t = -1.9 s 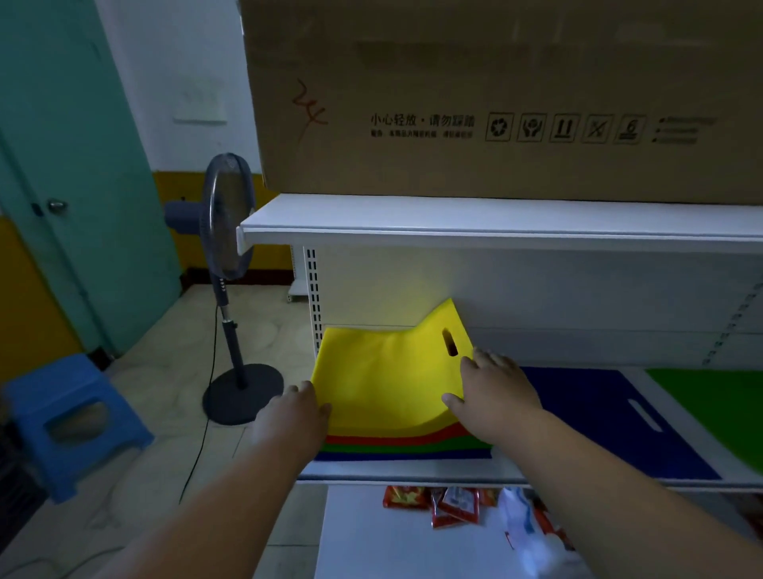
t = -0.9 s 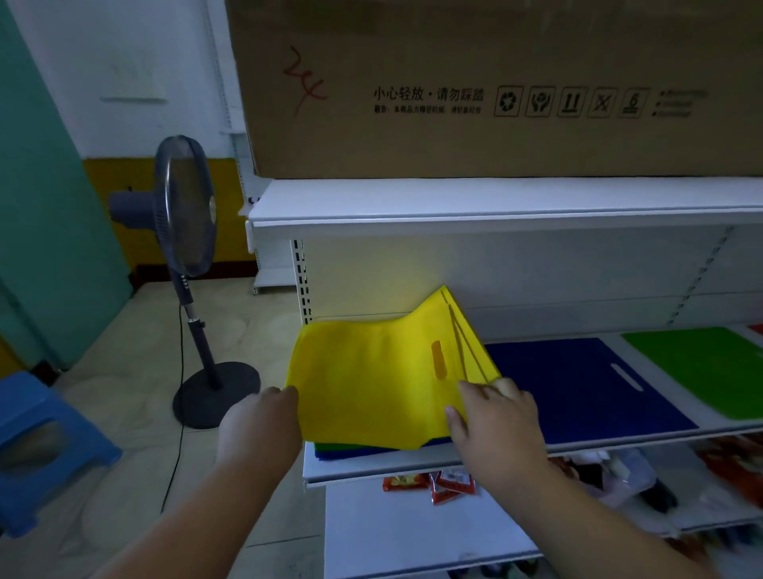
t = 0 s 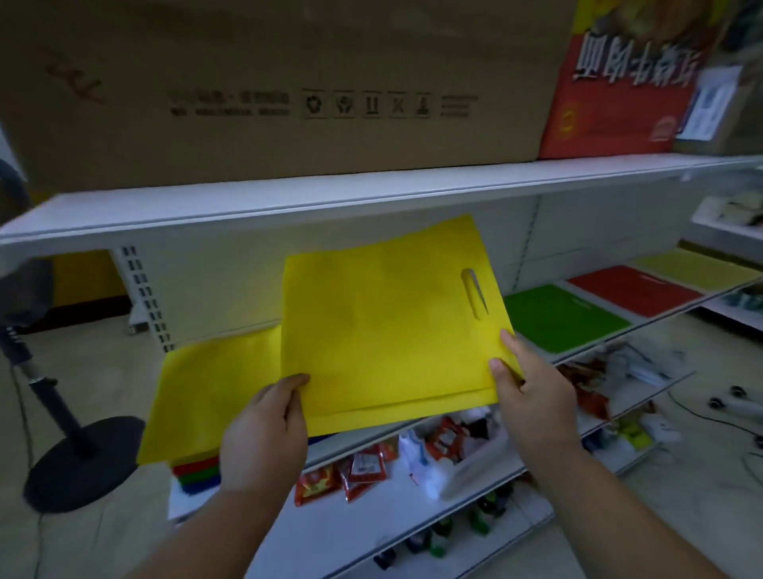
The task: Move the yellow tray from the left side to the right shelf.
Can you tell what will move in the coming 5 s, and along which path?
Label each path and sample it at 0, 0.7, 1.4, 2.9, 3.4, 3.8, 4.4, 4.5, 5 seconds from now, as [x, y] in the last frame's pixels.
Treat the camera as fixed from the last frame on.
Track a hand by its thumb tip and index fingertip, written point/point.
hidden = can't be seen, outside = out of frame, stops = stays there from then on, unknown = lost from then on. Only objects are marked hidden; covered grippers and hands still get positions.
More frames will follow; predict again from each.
yellow flat bag with handle slot: [387, 328] [697, 285] outside [686, 277] [689, 266] stops
left hand: [294, 393]/[304, 373] [628, 298]/[631, 289] [745, 266]/[746, 262] [713, 281]/[698, 278] [734, 292]/[715, 295] [744, 363]/[714, 360] [631, 495]/[594, 486] [588, 521]/[550, 509] [321, 522]/[289, 492]
right hand: [495, 361]/[503, 330] outside outside [753, 269]/[743, 266] [745, 262]/[730, 251] [736, 288]/[701, 262] [596, 358]/[548, 324] [558, 374]/[510, 334] [386, 391]/[365, 354]

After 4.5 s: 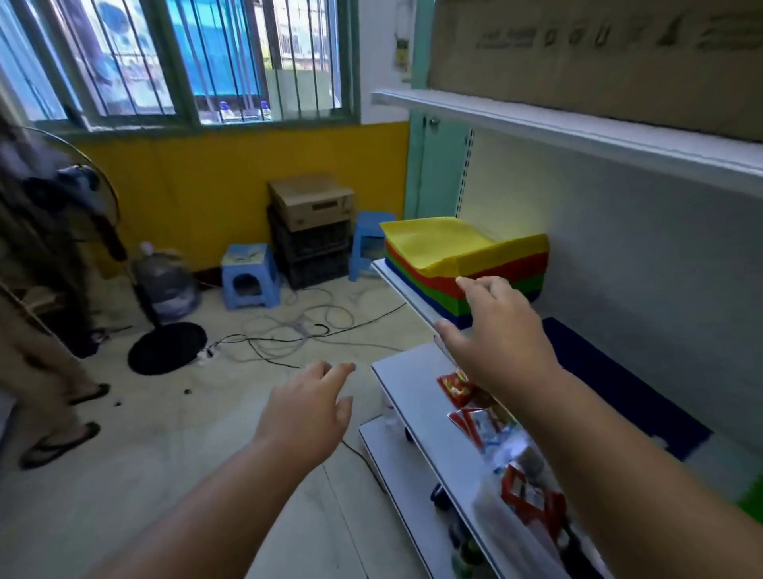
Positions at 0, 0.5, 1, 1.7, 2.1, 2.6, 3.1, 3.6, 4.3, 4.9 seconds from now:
yellow flat bag with handle slot: [455, 244] [455, 244] [455, 244] [433, 247] [428, 245] [476, 254] outside hidden hidden hidden
left hand: [349, 389]/[353, 357] [350, 267]/[361, 253] [384, 225]/[387, 218] [372, 220]/[379, 223] [369, 224]/[375, 223] [393, 236]/[409, 235] [628, 491]/[676, 491] unknown
right hand: [436, 317]/[461, 272] [409, 251]/[436, 237] [417, 251]/[447, 245] [418, 250]/[442, 250] [424, 249]/[444, 238] [448, 284]/[480, 275] unknown

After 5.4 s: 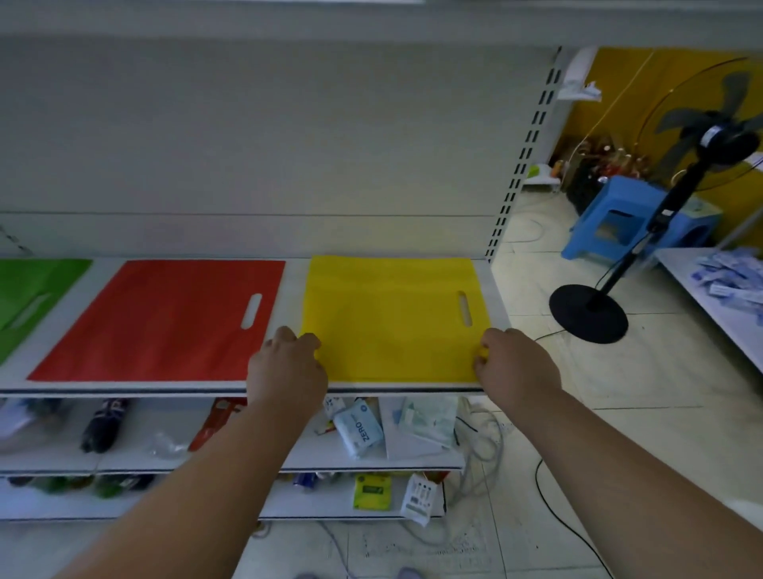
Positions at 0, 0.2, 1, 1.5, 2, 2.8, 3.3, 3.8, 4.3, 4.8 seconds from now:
yellow flat bag with handle slot: [395, 319] [365, 340] stops
left hand: [311, 359]/[315, 337] [312, 355]/[305, 331] outside outside outside outside outside outside outside outside
right hand: [483, 355]/[488, 354] [459, 345]/[471, 331] outside outside outside outside outside outside outside outside

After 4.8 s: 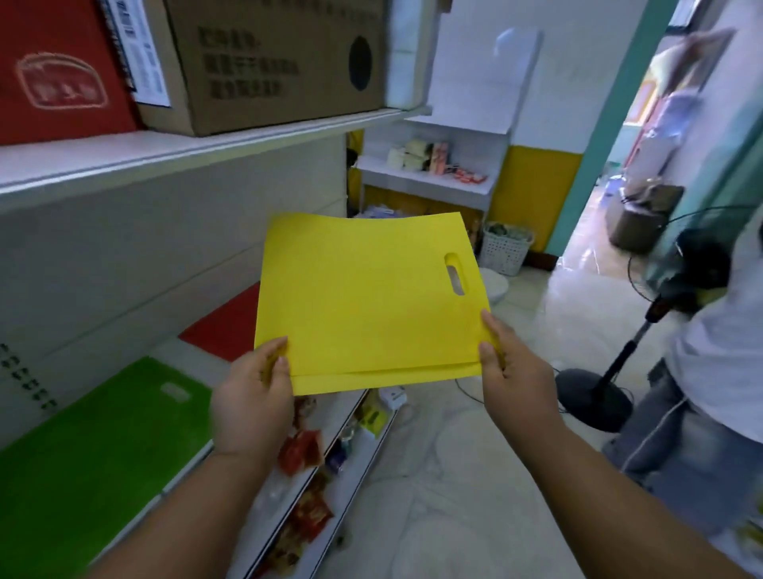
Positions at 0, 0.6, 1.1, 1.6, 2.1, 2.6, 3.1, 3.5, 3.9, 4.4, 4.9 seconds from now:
yellow flat bag with handle slot: [372, 302] [397, 230] [361, 223] [358, 251] [354, 254] [353, 244] stops
left hand: [281, 361]/[282, 340] [365, 252]/[360, 244] [350, 232]/[340, 228] [362, 261]/[350, 256] [361, 266]/[347, 263] [353, 311]/[331, 307] outside unknown
right hand: [484, 346]/[486, 310] [470, 233]/[467, 217] [418, 213]/[410, 204] [399, 226]/[389, 224] [395, 233]/[392, 232] [360, 247]/[342, 238] [215, 513]/[119, 500] unknown

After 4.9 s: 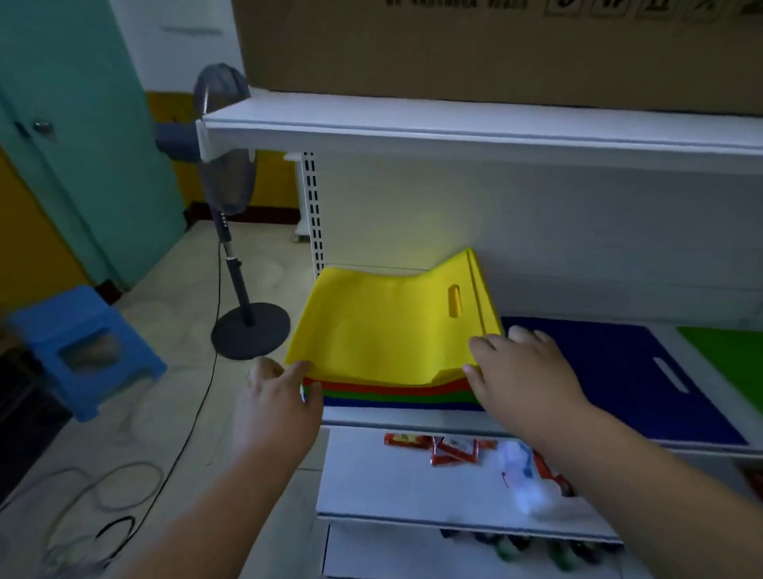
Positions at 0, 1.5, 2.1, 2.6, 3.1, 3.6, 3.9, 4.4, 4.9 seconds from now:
yellow flat bag with handle slot: [391, 326] outside outside outside outside outside outside outside outside
left hand: [315, 380]/[309, 365] [733, 453]/[749, 420] outside outside outside outside outside outside outside
right hand: [472, 378]/[486, 369] outside outside outside outside outside outside outside outside

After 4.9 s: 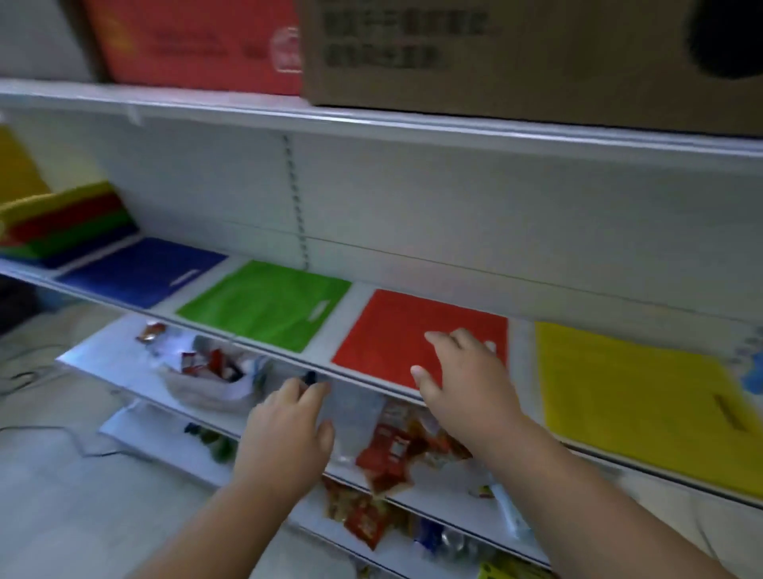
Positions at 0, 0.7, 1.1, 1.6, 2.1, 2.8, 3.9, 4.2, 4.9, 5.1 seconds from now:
yellow flat bag with handle slot: [50, 202] [50, 202] [50, 202] [50, 202] [50, 202] [35, 226] [93, 281] [192, 339] [607, 518] [662, 469]
left hand: [323, 419]/[320, 399] outside outside outside outside outside outside/[12, 257] [98, 296]/[117, 292] [435, 405]/[460, 404] [499, 385]/[521, 384]
right hand: [415, 368]/[428, 336] outside/[25, 233] outside outside outside/[2, 199] outside outside [14, 436]/[47, 417] outside outside

